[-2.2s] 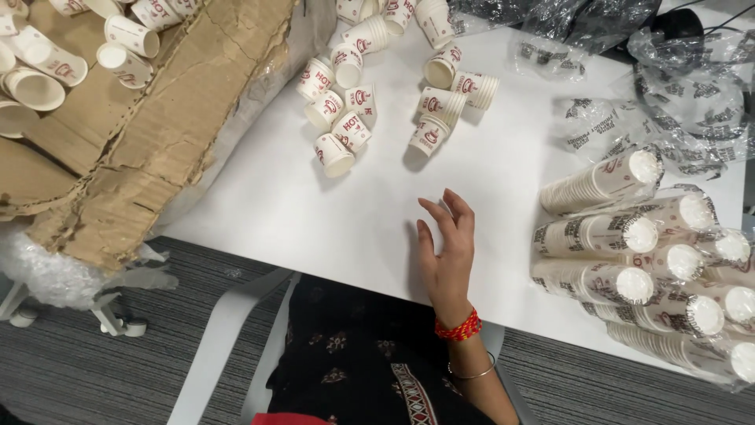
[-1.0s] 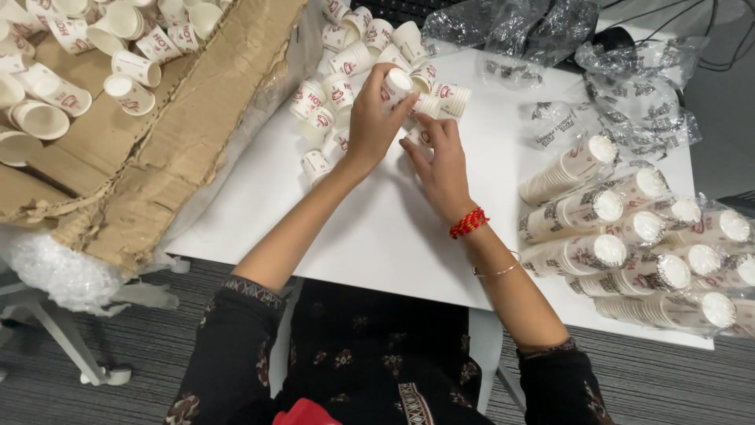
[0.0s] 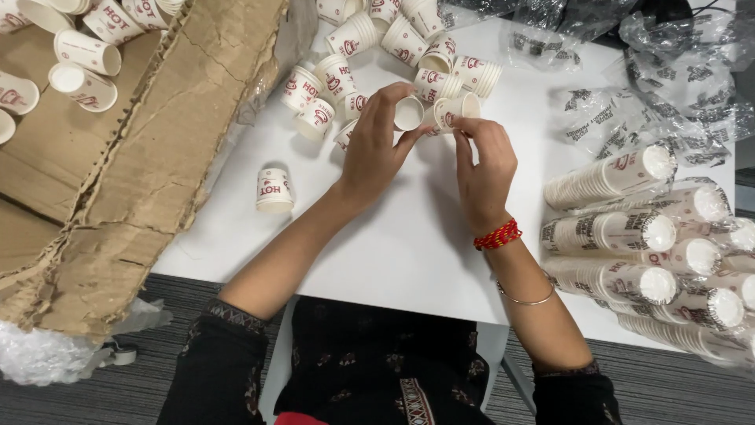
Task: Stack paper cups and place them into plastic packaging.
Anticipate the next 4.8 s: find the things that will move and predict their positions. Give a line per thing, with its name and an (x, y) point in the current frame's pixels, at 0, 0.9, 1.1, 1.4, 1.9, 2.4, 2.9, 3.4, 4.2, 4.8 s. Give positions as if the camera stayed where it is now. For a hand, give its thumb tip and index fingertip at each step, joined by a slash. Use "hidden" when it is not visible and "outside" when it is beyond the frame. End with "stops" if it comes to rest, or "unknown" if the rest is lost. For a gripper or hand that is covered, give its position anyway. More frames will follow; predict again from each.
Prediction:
paper cup growing into a tall stack: (406, 113) (440, 148) (441, 173) (437, 176) (428, 182) (432, 180) (424, 183) (430, 188) (431, 178) (432, 172)
white paper cup with red print: (457, 112) (502, 117) (510, 122) (463, 133) (436, 177) (435, 176) hidden hidden hidden hidden
white paper cup with red print: hidden (425, 114) (425, 114) (426, 114) (426, 86) (484, 138) (429, 180) hidden hidden hidden
white paper cup with red print: (274, 190) (274, 190) (274, 190) (274, 190) (274, 190) (274, 190) (291, 193) (466, 187) (460, 171) (499, 157)
left hand: (430, 127)/(409, 88) (456, 164)/(444, 128) (452, 191)/(451, 156) (426, 135)/(429, 109) (409, 101)/(409, 98) (441, 132)/(442, 115) (303, 208)/(268, 168) (440, 197)/(446, 132) (431, 180)/(434, 124) (438, 189)/(429, 157)
right hand: (459, 131)/(459, 122) (487, 132)/(506, 105) (481, 127)/(518, 99) (451, 142)/(471, 115) (430, 198)/(434, 161) (450, 151)/(481, 104) (417, 201)/(411, 162) (430, 181)/(444, 136) (460, 169)/(488, 137) (493, 157)/(530, 134)

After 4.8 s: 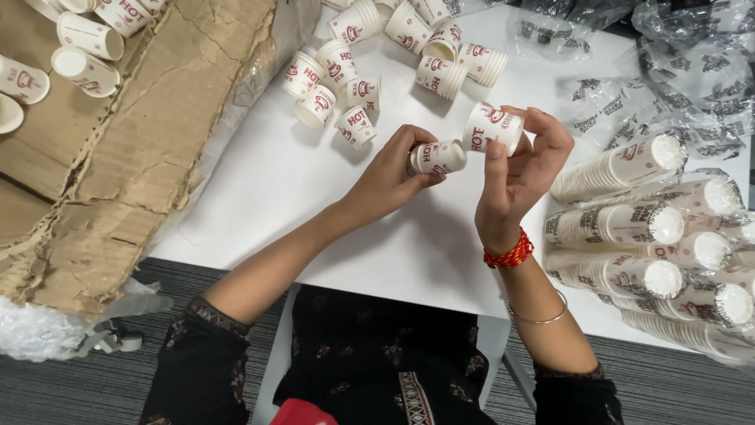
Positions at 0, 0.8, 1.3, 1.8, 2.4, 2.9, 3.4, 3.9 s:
paper cup growing into a tall stack: (434, 158) (421, 167) (425, 159) (419, 158) (413, 159) (411, 157) (404, 165) (406, 166)
white paper cup with red print: (493, 129) (438, 150) (428, 155) hidden hidden hidden hidden hidden
white paper cup with red print: (355, 126) (368, 144) (375, 155) (415, 138) (415, 155) hidden hidden hidden
white paper cup with red print: (315, 106) (315, 106) (315, 106) (315, 106) (358, 116) (394, 125) (404, 159) (408, 162)
white paper cup with red print: (302, 74) (302, 74) (302, 74) (302, 74) (302, 74) (302, 74) (302, 74) (314, 63)
left hand: (441, 176)/(432, 144) (390, 161)/(389, 106) (370, 170)/(393, 142) (418, 150)/(416, 117) (353, 109)/(330, 72) (399, 134)/(389, 99) (391, 133)/(390, 103) (325, 84)/(298, 49)
right hand: (495, 141)/(532, 118) (431, 151)/(447, 117) (413, 174)/(431, 109) (407, 178)/(442, 104) (397, 168)/(405, 130) (394, 178)/(424, 112) (388, 184)/(432, 106) (397, 170)/(413, 134)

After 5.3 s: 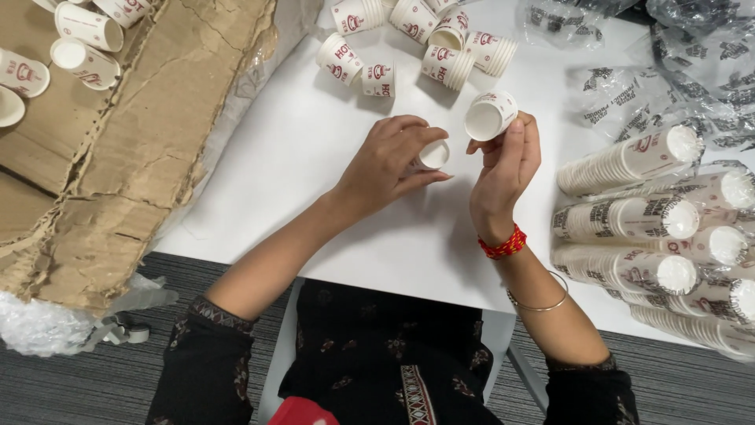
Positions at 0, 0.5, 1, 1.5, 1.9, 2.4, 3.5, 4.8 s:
paper cup growing into a tall stack: (428, 156) (419, 161) (409, 166) (420, 159) (408, 165) (408, 160) (412, 165) (416, 143)
white paper cup with red print: (491, 116) (429, 184) (415, 159) (428, 150) (409, 162) (412, 157) hidden hidden
white paper cup with red print: (377, 80) (377, 80) (377, 80) (377, 80) (377, 80) (381, 76) (418, 150) hidden
white paper cup with red print: (340, 59) (340, 59) (340, 59) (340, 59) (340, 59) (340, 59) (340, 59) (419, 138)
left hand: (443, 185)/(440, 132) (444, 197)/(439, 157) (441, 174)/(436, 115) (438, 188)/(419, 90) (364, 87)/(355, 38) (378, 100)/(375, 55) (362, 97)/(391, 70) (433, 169)/(426, 127)
right hand: (522, 123)/(497, 121) (460, 154)/(450, 162) (430, 167)/(440, 131) (417, 165)/(432, 121) (390, 174)/(407, 135) (384, 174)/(416, 124) (401, 165)/(422, 120) (432, 162)/(431, 117)

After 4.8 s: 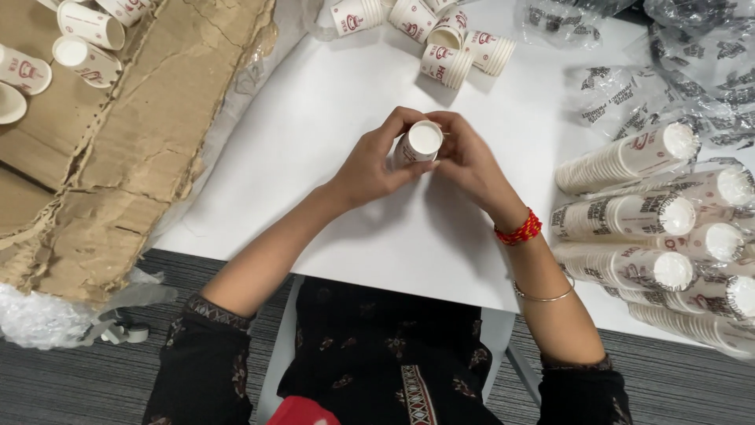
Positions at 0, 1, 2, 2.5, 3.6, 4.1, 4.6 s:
paper cup growing into a tall stack: (419, 144) (415, 158) (418, 154) (425, 154) (419, 161) stops
short stack of paper cups: (445, 65) (407, 106) (417, 144) hidden hidden hidden hidden
short stack of paper cups: (488, 52) (488, 52) (488, 52) (488, 52) hidden (505, 28) (497, 16)
white paper cup with red print: hidden hidden (474, 91) (442, 149) (426, 151) stops
left hand: (436, 169)/(430, 128) (413, 123)/(406, 86) (434, 170)/(423, 124) (442, 191)/(440, 115) (393, 150)/(408, 96) (404, 113)/(410, 90) (397, 100)/(408, 85)
right hand: (434, 163)/(434, 118) (439, 129)/(446, 120) (488, 108)/(498, 72) (468, 148)/(461, 111) (458, 43)/(467, 31) (462, 41)/(479, 44) (489, 71)/(501, 62)

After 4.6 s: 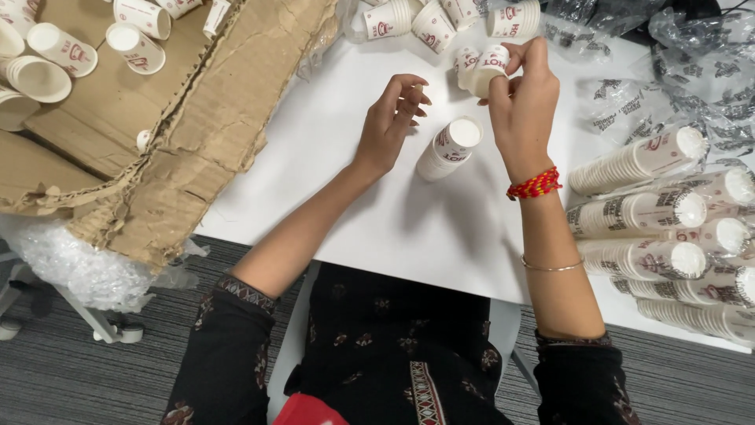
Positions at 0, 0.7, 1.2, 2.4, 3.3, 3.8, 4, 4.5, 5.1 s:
white paper cup with red print: (468, 66) (468, 66) (468, 65) (464, 142) (464, 142) hidden hidden hidden hidden
white paper cup with red print: (491, 70) (459, 141) (457, 138) hidden hidden hidden hidden hidden hidden
white paper cup with red print: hidden hidden hidden hidden (462, 13) (490, 106) (479, 135) (476, 144) (476, 144)
left hand: (420, 96)/(426, 85) (469, 185)/(467, 130) (457, 169)/(460, 128) (432, 121)/(442, 98) (420, 100)/(434, 93) (417, 98)/(431, 94) (416, 97)/(431, 94) (411, 93)/(426, 90) (426, 134)/(428, 75)
right hand: (502, 74)/(514, 66) (503, 165)/(470, 130) (458, 73)/(483, 23) (459, 35)/(469, 25) (460, 11)/outside (489, 114)/(511, 18) (478, 133)/(489, 40) (429, 49)/(444, 17) (485, 19)/outside

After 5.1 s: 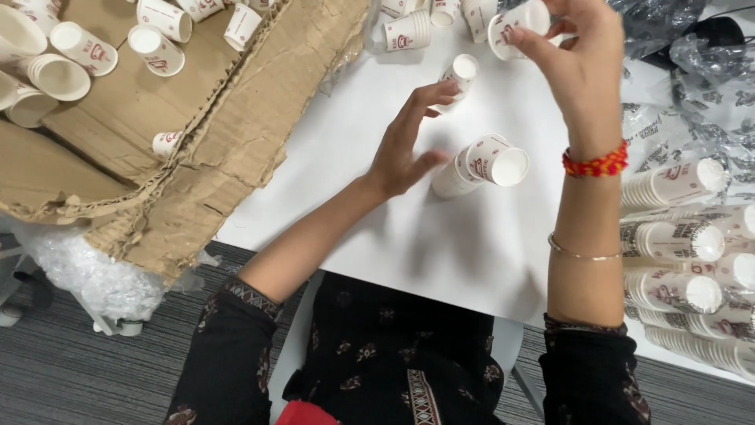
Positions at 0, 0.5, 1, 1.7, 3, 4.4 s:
paper cup growing into a tall stack: (470, 169) (481, 175) (480, 157) (473, 161) stops
white paper cup with red print: (519, 28) (515, 171) (493, 139) (498, 124) stops
left hand: (448, 151)/(452, 90) (493, 209)/(494, 136) (487, 208)/(481, 124) (475, 136)/(485, 119) (471, 131)/(488, 126) (467, 130)/(486, 123)
right hand: (515, 36)/(533, 7) (506, 196)/(528, 147) (486, 157)/(506, 125) (507, 145)/(521, 95) (495, 160)/(517, 97) (486, 166)/(519, 93)

